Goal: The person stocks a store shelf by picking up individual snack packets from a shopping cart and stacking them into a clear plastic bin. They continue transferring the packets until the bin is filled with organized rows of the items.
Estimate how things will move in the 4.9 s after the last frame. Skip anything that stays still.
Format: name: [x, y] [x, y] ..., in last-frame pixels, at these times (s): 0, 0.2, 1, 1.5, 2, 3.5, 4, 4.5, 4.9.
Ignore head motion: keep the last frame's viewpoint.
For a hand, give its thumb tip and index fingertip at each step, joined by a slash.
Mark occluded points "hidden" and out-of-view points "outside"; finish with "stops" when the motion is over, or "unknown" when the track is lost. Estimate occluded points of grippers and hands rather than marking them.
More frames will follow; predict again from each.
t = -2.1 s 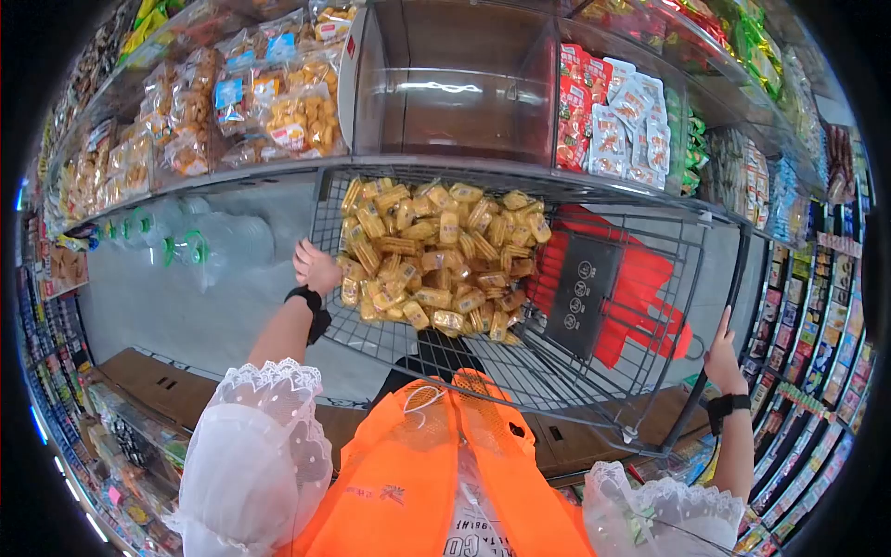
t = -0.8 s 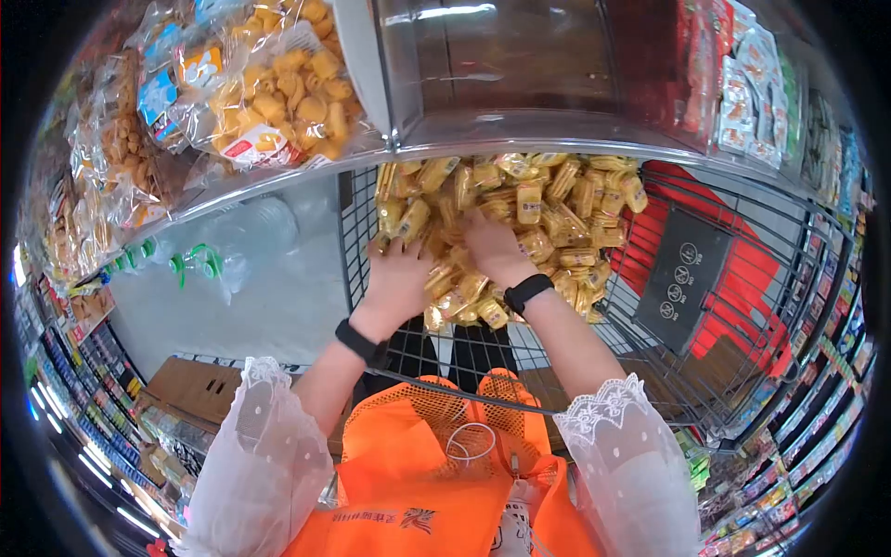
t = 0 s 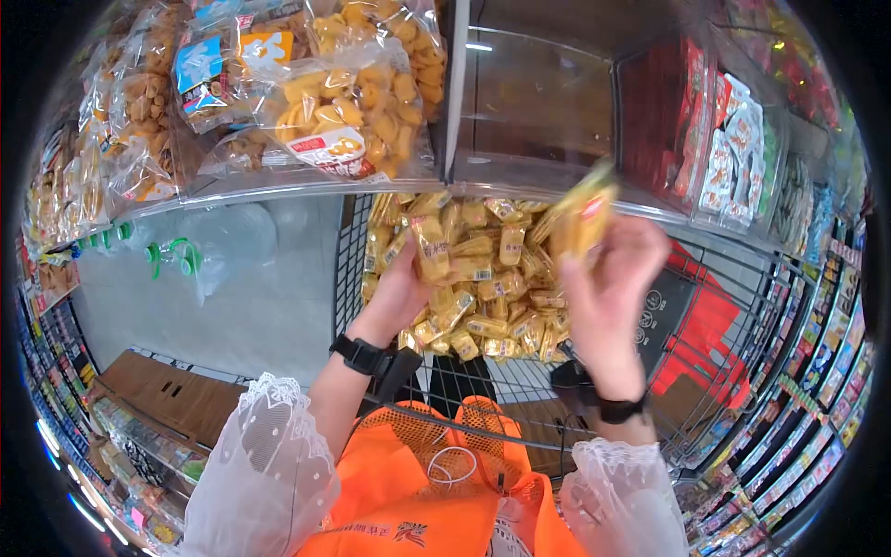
yellow rice cracker packet: [585, 216] [557, 48] hidden hidden [477, 45] stops
yellow rice cracker packet: [432, 246] [435, 254] [439, 235] [453, 228] [500, 260] hidden hidden hidden hidden
left hand: [411, 230]/[444, 225] [422, 247]/[435, 229] [416, 228]/[442, 215] [449, 234]/[453, 220] [495, 282]/[500, 247] [430, 253]/[437, 238] [421, 249]/[431, 240] [427, 246]/[437, 238] [433, 254]/[441, 238]
right hand: [564, 259]/[622, 216] [549, 59]/[573, 47] [481, 76]/[485, 77] [485, 48]/[487, 61] [516, 301]/[532, 273] [484, 69]/[486, 59] [482, 58]/[479, 43] [474, 66]/[477, 45] [467, 49]/[475, 48]

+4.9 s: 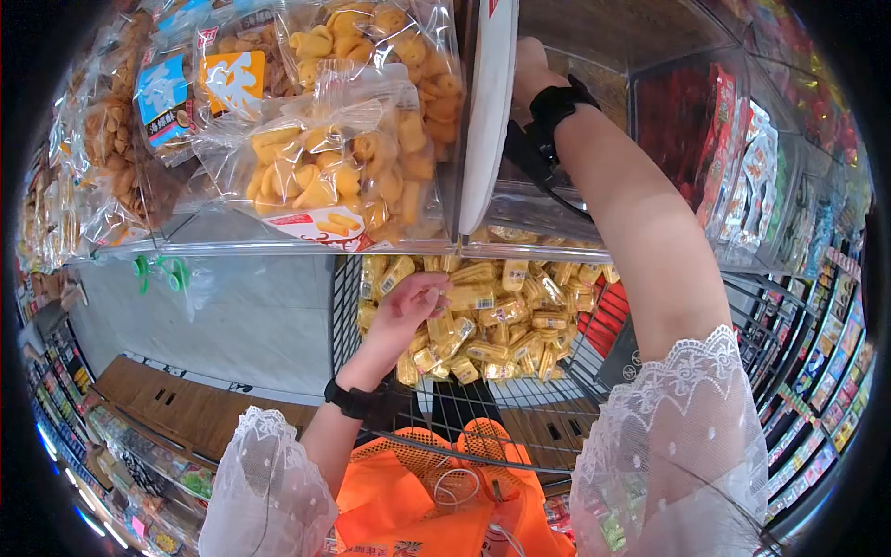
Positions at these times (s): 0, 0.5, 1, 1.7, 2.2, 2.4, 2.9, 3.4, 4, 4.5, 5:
yellow rice cracker packet: hidden hidden hidden hidden hidden hidden [523, 41] [497, 54] stops
left hand: [436, 299]/[444, 279] [418, 290]/[429, 279] [413, 293]/[423, 282] [425, 295]/[434, 284] [417, 290]/[427, 280] [416, 290]/[426, 279] [424, 293]/[432, 282] [435, 290]/[439, 281] [477, 329]/[466, 305] [449, 284]/[468, 277] [450, 294]/[442, 279]
right hand: [473, 56]/[481, 54] [464, 67]/[481, 45] [485, 73]/[504, 76] [478, 57]/[500, 40] [512, 36]/[509, 13] [524, 43]/[551, 26] [500, 57]/[538, 50] [547, 45]/[557, 62] [539, 301]/[543, 291] [522, 296]/[539, 270] [548, 298]/[530, 288]

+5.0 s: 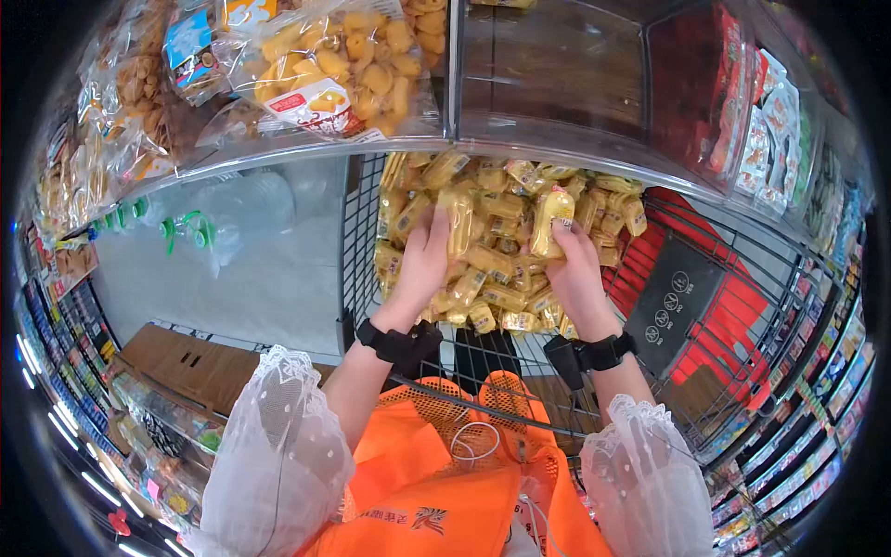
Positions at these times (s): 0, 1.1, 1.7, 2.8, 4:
stack of yellow rice cracker packets: [455, 223] [488, 255] [491, 252] [461, 236] hidden
left hand: [458, 218]/[452, 207] [461, 228]/[483, 237] [454, 222]/[486, 238] [444, 226]/[459, 216] [426, 234]/[446, 203]
right hand: [558, 223]/[542, 215] [527, 270]/[524, 236] [508, 269]/[512, 245] [485, 229]/[498, 214] [506, 47]/[496, 2]

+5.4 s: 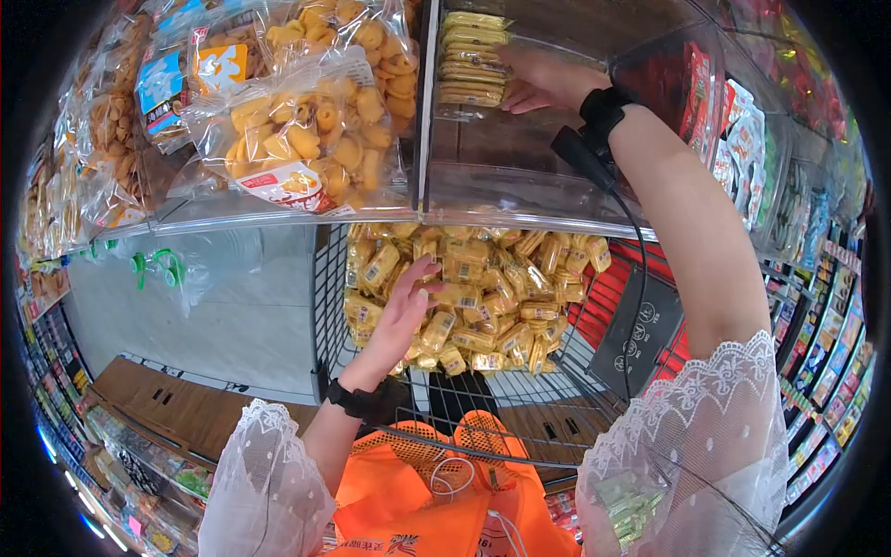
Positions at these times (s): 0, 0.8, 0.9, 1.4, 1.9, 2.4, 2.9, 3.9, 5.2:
stack of yellow rice cracker packets: hidden hidden hidden hidden [436, 273] [447, 267] [441, 277] [458, 269] [405, 262]
left hand: [425, 292]/[427, 260] [450, 242]/[458, 235] [454, 247]/[459, 239] [478, 244]/[459, 225] [420, 248]/[438, 243] [459, 264]/[452, 246] [446, 273]/[443, 263] [472, 264]/[466, 253] [417, 272]/[399, 258]
right hand: [493, 51]/[495, 75] [488, 231]/[493, 212] [491, 232]/[498, 220] [514, 235]/[519, 226] [544, 239]/[526, 233] [482, 266]/[474, 259] [528, 236]/[533, 242] [513, 275]/[529, 245] [458, 240]/[471, 234]

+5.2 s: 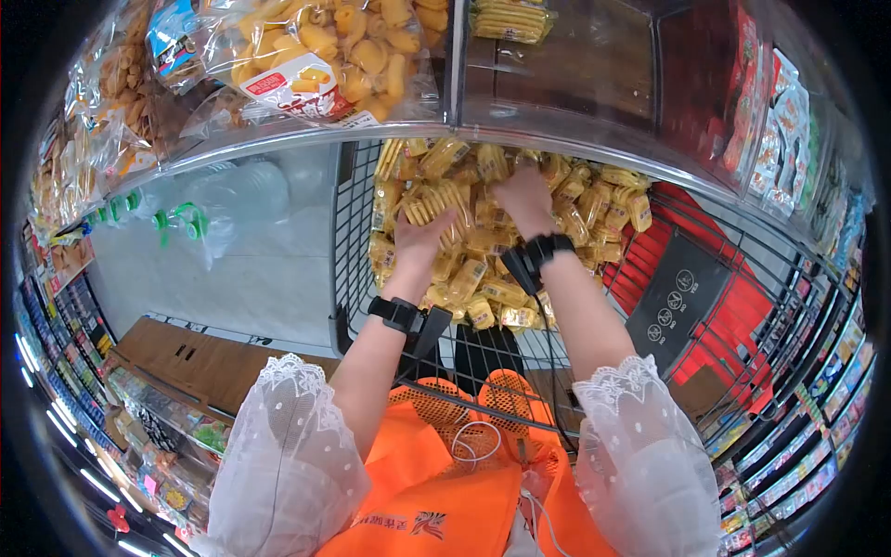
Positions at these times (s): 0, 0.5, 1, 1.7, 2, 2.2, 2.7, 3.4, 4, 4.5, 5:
stack of yellow rice cracker packets: [436, 203] [461, 210] [476, 190] [503, 194] [661, 211] [549, 46] [535, 56] [520, 67] [519, 68] stops
left hand: [448, 214]/[429, 200] [473, 216]/[465, 202] [483, 212]/[451, 194] [496, 244]/[495, 194] [510, 251]/[535, 193] [552, 252]/[589, 210] [514, 266]/[541, 229] [521, 268]/[546, 232] [516, 268]/[541, 230] [509, 261]/[531, 223] [510, 262]/[533, 226]
right hand: [493, 183]/[508, 179] [496, 179]/[508, 167] [460, 196]/[513, 170] [489, 221]/[539, 160] [627, 295]/[699, 113] [557, 64]/outside [498, 100]/[479, 21] [528, 81]/[574, 78] [551, 43]/[554, 56] outside outside

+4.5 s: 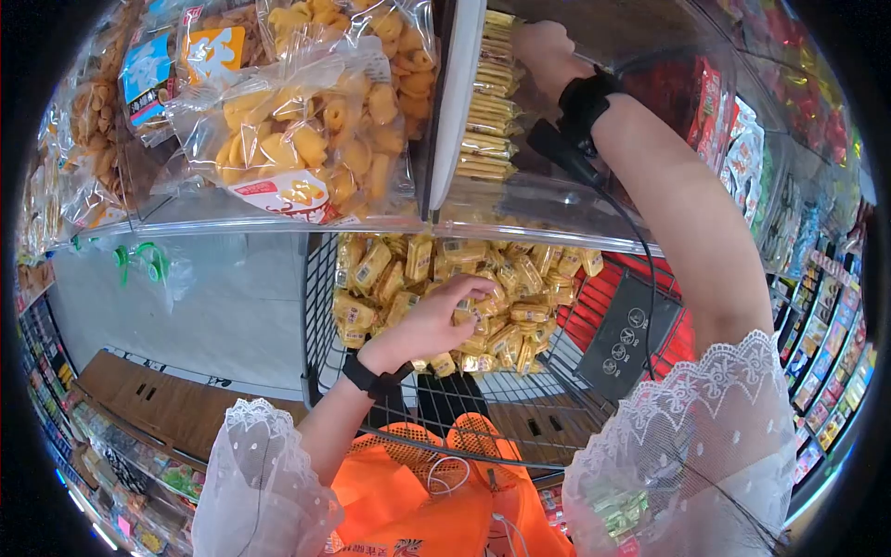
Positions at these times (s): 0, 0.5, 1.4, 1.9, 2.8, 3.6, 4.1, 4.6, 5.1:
stack of yellow rice cracker packets: hidden hidden hidden [479, 240] [494, 269] [435, 260] [443, 265] [479, 281] [503, 284]
left hand: [472, 324]/[492, 288] [473, 323]/[493, 289] [459, 299]/[464, 273] [483, 250]/[462, 234] [495, 294]/[492, 267] [458, 277]/[444, 263] [463, 281]/[440, 262] [485, 285]/[438, 260] [518, 311]/[472, 270]
right hand: [504, 38]/[514, 31] [502, 28]/[491, 35] [540, 121]/[538, 125] [568, 303]/[566, 278] [550, 282]/[548, 279] [492, 289]/[501, 281] [523, 295]/[532, 270] [513, 269]/[503, 261] [544, 270]/[523, 263]

